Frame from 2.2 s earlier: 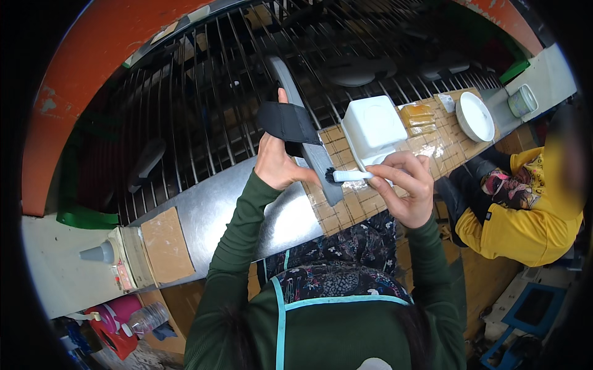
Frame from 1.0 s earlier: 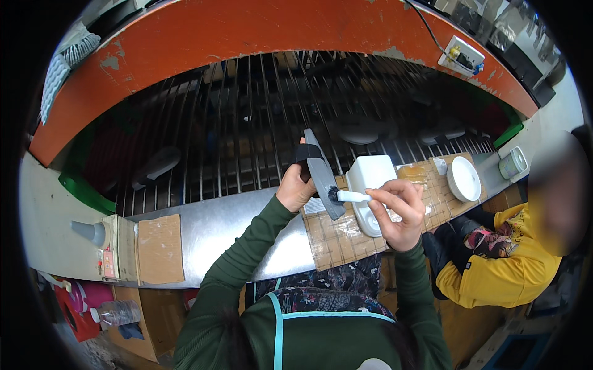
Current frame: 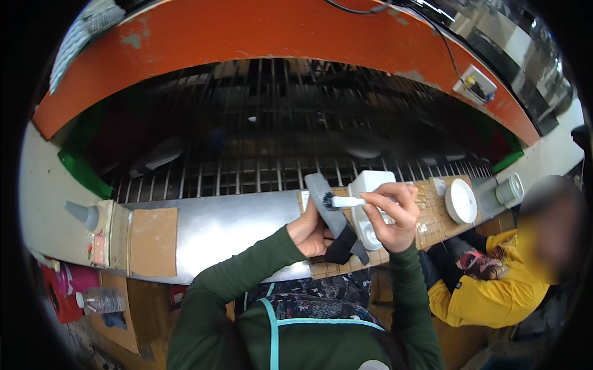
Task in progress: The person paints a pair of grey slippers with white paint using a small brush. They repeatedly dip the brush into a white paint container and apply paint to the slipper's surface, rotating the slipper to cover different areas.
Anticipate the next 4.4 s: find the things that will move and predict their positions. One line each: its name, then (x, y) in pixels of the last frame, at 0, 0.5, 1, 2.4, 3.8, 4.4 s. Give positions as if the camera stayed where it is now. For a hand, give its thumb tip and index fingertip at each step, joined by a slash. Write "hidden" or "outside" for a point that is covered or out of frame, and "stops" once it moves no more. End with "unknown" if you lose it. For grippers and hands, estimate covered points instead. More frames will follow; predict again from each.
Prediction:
grey slipper with black strap: (337, 222) (344, 241) (347, 245) (345, 247) (345, 252) (336, 249)
small white brush: (357, 201) (360, 210) (362, 215) (366, 230) (365, 210) (352, 221)
left hand: (314, 192)/(347, 208) (319, 200)/(356, 224) (321, 200)/(357, 228) (319, 198)/(356, 229) (327, 215)/(356, 240) (316, 208)/(345, 221)
right hand: (363, 206)/(363, 194) (367, 213)/(365, 202) (370, 218)/(368, 207) (373, 232)/(371, 223) (371, 218)/(372, 207) (360, 220)/(356, 208)

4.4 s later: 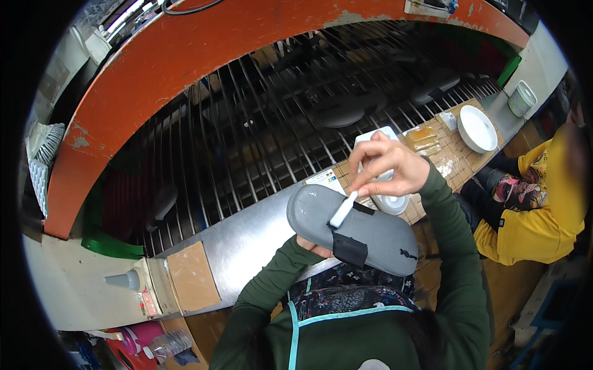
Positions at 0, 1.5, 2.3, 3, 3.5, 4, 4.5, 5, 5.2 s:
grey slipper with black strap: (352, 229) (274, 216) (242, 210) (221, 242) (223, 223) (216, 237) (215, 226) (237, 236) (249, 243)
small white brush: (350, 201) (438, 220) (454, 210) (462, 208) (460, 209) (460, 208) (443, 202) (435, 212) (423, 211)
left hand: (317, 196)/(353, 198) (220, 224)/(241, 204) (210, 223)/(229, 205) (212, 259)/(209, 240) (224, 244)/(212, 227) (210, 248)/(196, 235) (240, 220)/(235, 202) (273, 226)/(279, 205) (260, 240)/(267, 218)
right hand: (358, 196)/(350, 185) (417, 230)/(417, 199) (466, 203)/(463, 188) (471, 205)/(470, 190) (471, 203)/(469, 188) (472, 204)/(470, 188) (443, 206)/(439, 203) (435, 217)/(436, 215) (426, 217)/(428, 214)

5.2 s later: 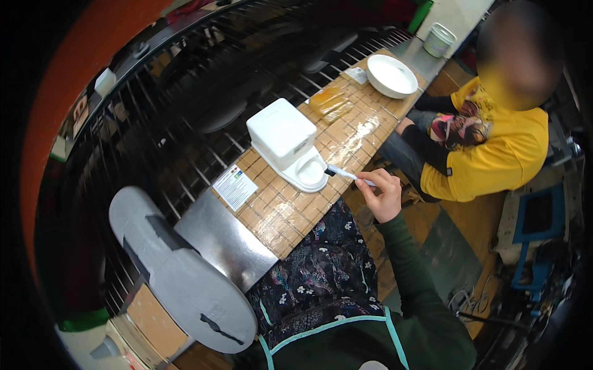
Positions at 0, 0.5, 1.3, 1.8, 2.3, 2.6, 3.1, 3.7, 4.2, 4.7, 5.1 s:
grey slipper with black strap: (181, 273) (211, 247) (234, 216) (251, 202) (255, 206) (252, 203) (253, 206) (254, 204) (252, 204) stops
small white brush: (352, 176) (342, 169) (338, 183) (293, 201) (285, 178) (280, 162) (282, 162) (286, 170) (288, 179) (281, 174) (279, 159)
left hand: (189, 266)/(189, 240) (186, 265)/(186, 241) (226, 233)/(216, 214) (259, 227)/(242, 204) (263, 237)/(250, 217) (262, 234)/(248, 214) (260, 237)/(248, 217) (260, 232)/(248, 212) (256, 232)/(245, 213) (250, 233)/(236, 210) (253, 231)/(241, 209)
right hand: (358, 181)/(359, 177) (342, 171)/(341, 166) (341, 182)/(338, 182) (304, 206)/(295, 192) (299, 183)/(288, 170) (295, 170)/(288, 152) (296, 168)/(286, 153) (299, 173)/(289, 159) (304, 178)/(291, 168) (298, 175)/(285, 163) (297, 162)/(284, 149)

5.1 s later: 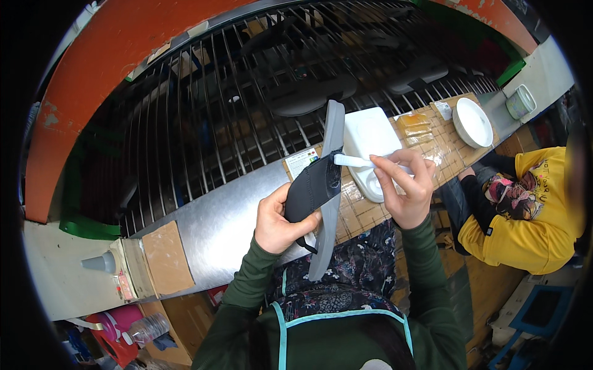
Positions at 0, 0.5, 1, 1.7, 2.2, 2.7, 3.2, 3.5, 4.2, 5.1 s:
grey slipper with black strap: (323, 188) (322, 189) (318, 183) (312, 177) (305, 168) (297, 167) (307, 176) (302, 175) (282, 161) (280, 157)
small white brush: (366, 163) (363, 173) (359, 182) (354, 191) (351, 198) (348, 210) (349, 199) (349, 191) (357, 199) (353, 189)
left hand: (318, 214)/(315, 191) (316, 214)/(312, 192) (313, 208)/(308, 189) (306, 202)/(301, 175) (300, 189)/(292, 165) (295, 184)/(282, 162) (300, 203)/(283, 152) (300, 189)/(279, 153) (304, 188)/(273, 165) (301, 187)/(270, 161)
right hand: (379, 171)/(375, 156) (375, 178)/(371, 166) (371, 185)/(365, 174) (365, 193)/(361, 180) (359, 201)/(356, 187) (357, 212)/(352, 200) (355, 196)/(347, 185) (355, 198)/(347, 188) (364, 204)/(358, 193) (362, 195)/(358, 183)

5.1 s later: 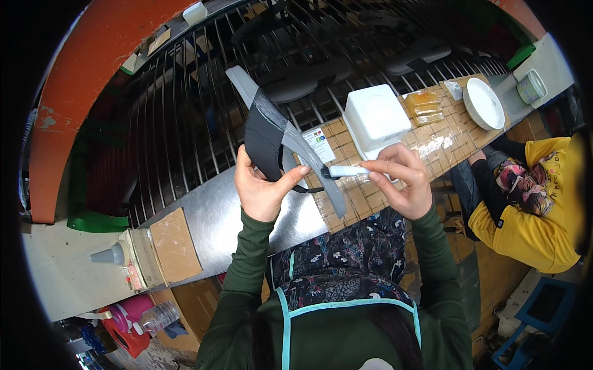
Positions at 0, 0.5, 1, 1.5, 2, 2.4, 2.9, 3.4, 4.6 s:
grey slipper with black strap: (283, 139) (278, 133) (282, 130) (294, 137) (300, 137) (294, 138) (262, 144) (258, 164) (308, 166)
small white brush: (359, 170) (360, 171) (363, 163) (355, 150) (347, 141) (341, 145) (343, 122) (323, 145) (333, 176)
left hand: (305, 169)/(272, 143) (293, 152)/(266, 134) (287, 136)/(272, 129) (278, 127)/(279, 128) (274, 121)/(283, 122) (267, 122)/(277, 126) (239, 143)/(257, 137) (231, 176)/(244, 154) (284, 195)/(289, 143)
right hand: (369, 176)/(365, 164) (370, 177)/(365, 164) (373, 169)/(367, 155) (366, 154)/(357, 141) (360, 143)/(345, 131) (352, 142)/(337, 132) (353, 125)/(341, 113) (333, 156)/(326, 145) (344, 185)/(345, 170)

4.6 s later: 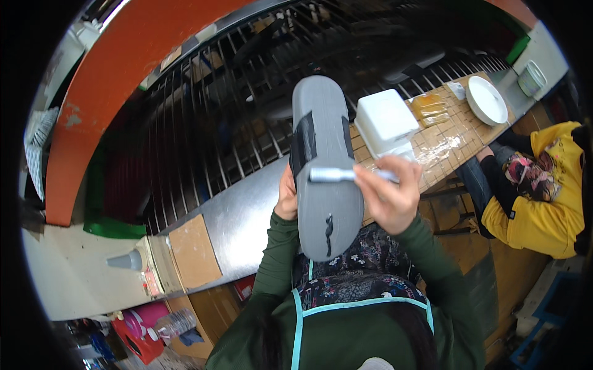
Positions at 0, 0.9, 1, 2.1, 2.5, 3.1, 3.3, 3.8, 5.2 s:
grey slipper with black strap: (324, 168) (319, 173) (321, 174) (291, 168) (291, 165) (191, 159) (185, 155) (199, 155) (197, 151)
small white brush: (348, 175) (350, 194) (353, 178) (343, 177) (330, 222) (370, 182) (372, 185) (370, 187) (430, 171)
grey slipper with black strap: (307, 92) (307, 92) (307, 92) (307, 92) (307, 92) (307, 92) (307, 92) (307, 92) (309, 197)
left hand: (303, 196)/(306, 148) (293, 197)/(311, 155) (294, 197)/(312, 155) (275, 197)/(293, 166) (268, 183)/(282, 159) (174, 172)/(188, 169) (182, 167)/(194, 165) (199, 159)/(200, 165) (309, 215)/(288, 196)
right hand: (360, 184)/(360, 168) (363, 200)/(358, 187) (365, 185)/(361, 171) (354, 183)/(352, 169) (343, 221)/(338, 210) (374, 186)/(363, 184) (374, 187)/(365, 186) (373, 188)/(365, 188) (421, 171)/(421, 166)

